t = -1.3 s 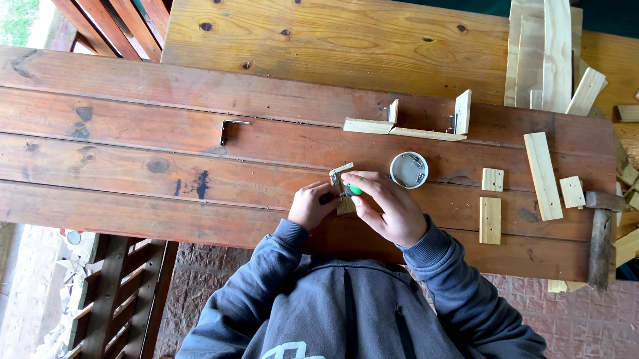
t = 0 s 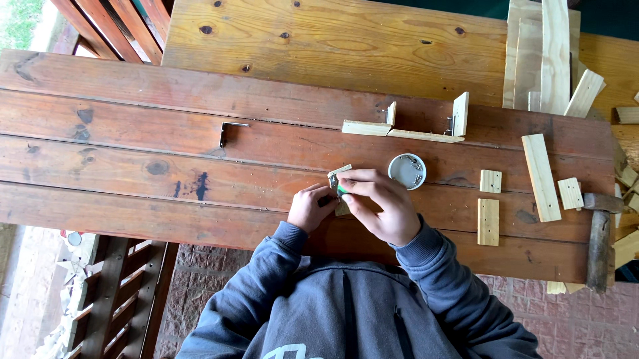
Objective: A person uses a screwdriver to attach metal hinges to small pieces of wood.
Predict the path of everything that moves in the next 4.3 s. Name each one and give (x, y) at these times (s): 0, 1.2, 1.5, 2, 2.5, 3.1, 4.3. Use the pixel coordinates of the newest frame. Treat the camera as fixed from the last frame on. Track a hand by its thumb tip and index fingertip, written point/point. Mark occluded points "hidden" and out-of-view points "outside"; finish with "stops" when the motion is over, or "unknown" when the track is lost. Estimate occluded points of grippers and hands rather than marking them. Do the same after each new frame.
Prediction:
right hand: (344, 194)/(338, 183) (346, 205)/(342, 193) (348, 202)/(349, 193) (358, 197)/(355, 184) (350, 192)/(355, 180) (344, 202)/(340, 193) (343, 208)/(347, 199)

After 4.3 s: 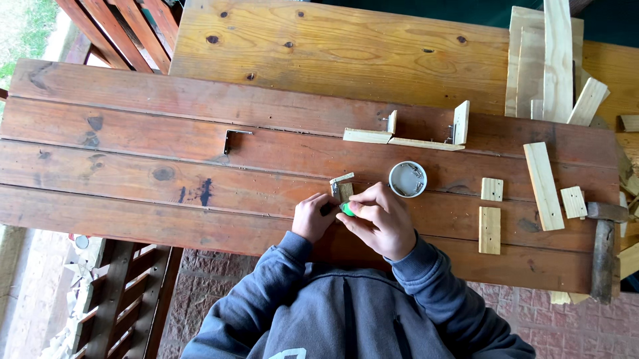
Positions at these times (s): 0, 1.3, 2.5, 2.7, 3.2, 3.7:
green-handled screwdriver: (346, 208) (390, 198) (375, 175) (375, 175) (375, 175) hidden
L-shaped wooden piece with metal bracket: (342, 192) (345, 197) (339, 195) (334, 199) (337, 202) (315, 138)
left hand: (339, 210)/(338, 204) (338, 208)/(337, 203) (333, 216)/(330, 189) (331, 218)/(326, 194) (330, 220)/(326, 193) (274, 183)/(276, 169)
right hand: (342, 215)/(346, 206) (384, 208)/(394, 193) (357, 200)/(351, 166) (356, 207)/(340, 172) (346, 209)/(339, 173) (317, 151)/(323, 146)

